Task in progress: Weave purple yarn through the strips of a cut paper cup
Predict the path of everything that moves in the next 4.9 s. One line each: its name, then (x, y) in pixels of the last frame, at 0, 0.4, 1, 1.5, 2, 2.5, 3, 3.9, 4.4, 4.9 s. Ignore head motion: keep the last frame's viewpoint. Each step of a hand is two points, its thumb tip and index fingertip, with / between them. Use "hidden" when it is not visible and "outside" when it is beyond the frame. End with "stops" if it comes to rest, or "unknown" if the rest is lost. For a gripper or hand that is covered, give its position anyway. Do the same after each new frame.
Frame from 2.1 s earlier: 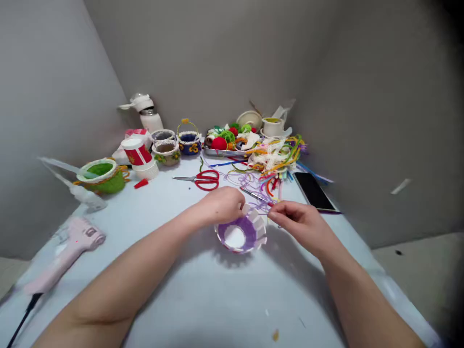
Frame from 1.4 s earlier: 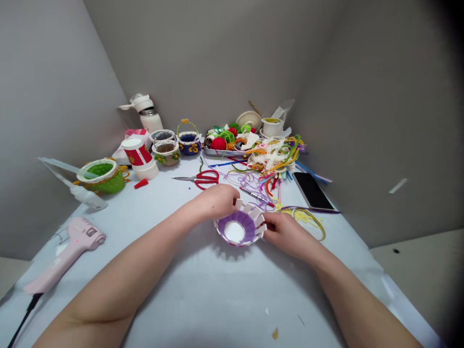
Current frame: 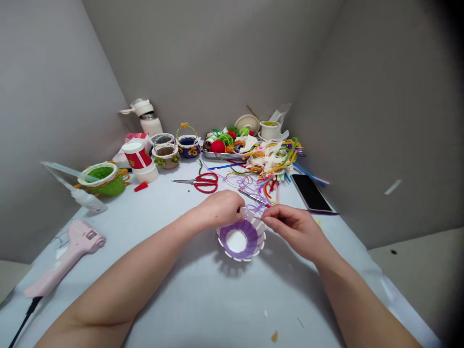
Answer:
right hand: (264, 219)/(262, 223) (264, 215)/(263, 220) (252, 224)/(251, 232) (268, 213)/(270, 220) (272, 220)/(270, 226) (259, 231)/(257, 235) (256, 225)/(254, 231) (272, 222)/(270, 227) (263, 232)/(263, 238) (254, 229)/(255, 234)

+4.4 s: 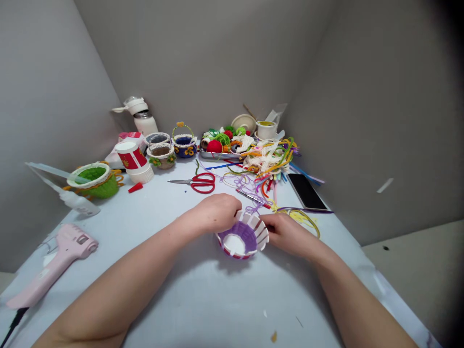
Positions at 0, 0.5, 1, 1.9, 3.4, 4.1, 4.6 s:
left hand: (234, 218)/(234, 220) (243, 222)/(244, 221) (235, 211)/(235, 216) (236, 211)/(235, 216) (239, 212)/(239, 217) (240, 213)/(238, 217) (232, 210)/(232, 213)
right hand: (261, 232)/(261, 238) (252, 229)/(254, 234) (265, 216)/(265, 222) (268, 217)/(268, 223) (263, 212)/(263, 218) (262, 220)/(261, 224) (257, 227)/(255, 232)

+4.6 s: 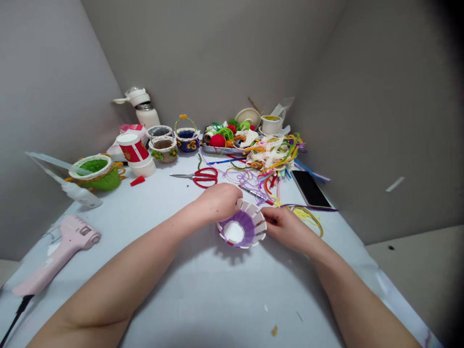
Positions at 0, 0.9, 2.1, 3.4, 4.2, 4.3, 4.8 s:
left hand: (234, 205)/(235, 209) (238, 207)/(235, 210) (244, 217)/(248, 211) (235, 206)/(234, 210) (241, 213)/(238, 216) stops
right hand: (260, 223)/(258, 228) (268, 212)/(268, 217) (253, 226)/(251, 231) (270, 223)/(270, 229) (258, 221)/(257, 227) (263, 218)/(262, 224) (265, 218)/(260, 222)

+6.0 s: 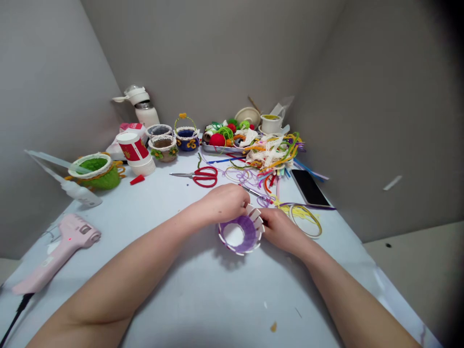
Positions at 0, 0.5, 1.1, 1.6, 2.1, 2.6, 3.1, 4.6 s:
purple yarn: (260, 203) (264, 205) (256, 208) (264, 209) (259, 205) (258, 206) (261, 208) (265, 213)
left hand: (243, 209)/(242, 213) (242, 206)/(239, 211) (242, 206)/(240, 210) (241, 206)/(238, 210) (232, 207)/(233, 210) (240, 208)/(241, 212) (241, 205)/(240, 210) (238, 207)/(237, 212)
right hand: (254, 223)/(256, 230) (267, 209)/(267, 215) (260, 214)/(256, 216) (272, 215)/(268, 218) (256, 221)/(256, 228) (257, 216)/(256, 224) (264, 212)/(262, 218) (265, 227)/(266, 234)

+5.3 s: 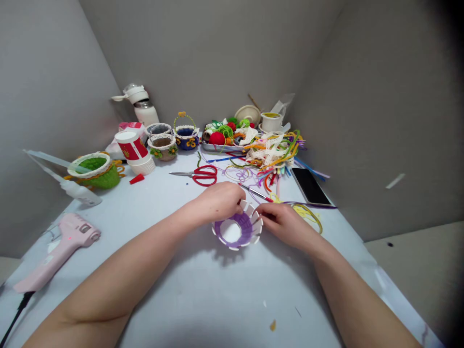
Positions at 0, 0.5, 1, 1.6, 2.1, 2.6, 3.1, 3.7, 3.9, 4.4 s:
right hand: (258, 216)/(255, 222) (261, 208)/(261, 213) (269, 212)/(269, 218) (254, 224)/(252, 229) (252, 217)/(253, 225) (264, 208)/(264, 213) (252, 204)/(253, 210) (267, 209)/(266, 217) (267, 216)/(267, 222) (257, 221)/(255, 229)

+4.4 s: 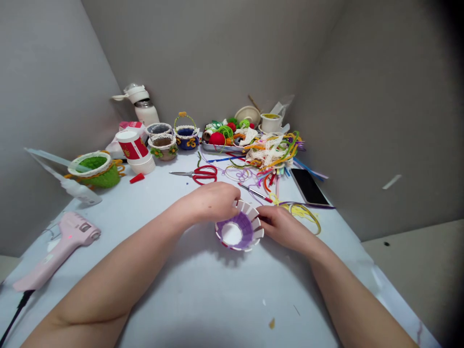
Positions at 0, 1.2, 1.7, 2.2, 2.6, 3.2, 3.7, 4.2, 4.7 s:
cut paper cup with purple weaving: (238, 228) (241, 228) (241, 225) (240, 226) (226, 211) (226, 213) (226, 213) (226, 214) (230, 217)
purple yarn: (258, 207) (255, 207) (263, 212) (258, 203) (248, 187) (243, 187) (246, 195) (245, 200) (248, 196)
left hand: (235, 210)/(235, 208) (241, 208)/(239, 212) (238, 206)/(236, 211) (228, 207)/(227, 210) (213, 201)/(210, 200) (227, 200)/(228, 198) (225, 196)/(223, 198) (225, 196)/(223, 199) (219, 204)/(221, 202)
right hand: (256, 221)/(255, 228) (258, 207)/(257, 213) (271, 214)/(268, 217) (255, 216)/(250, 218) (238, 205)/(237, 208) (236, 201)/(234, 205) (242, 195)/(244, 202) (244, 201)/(244, 205) (246, 212)/(243, 217)

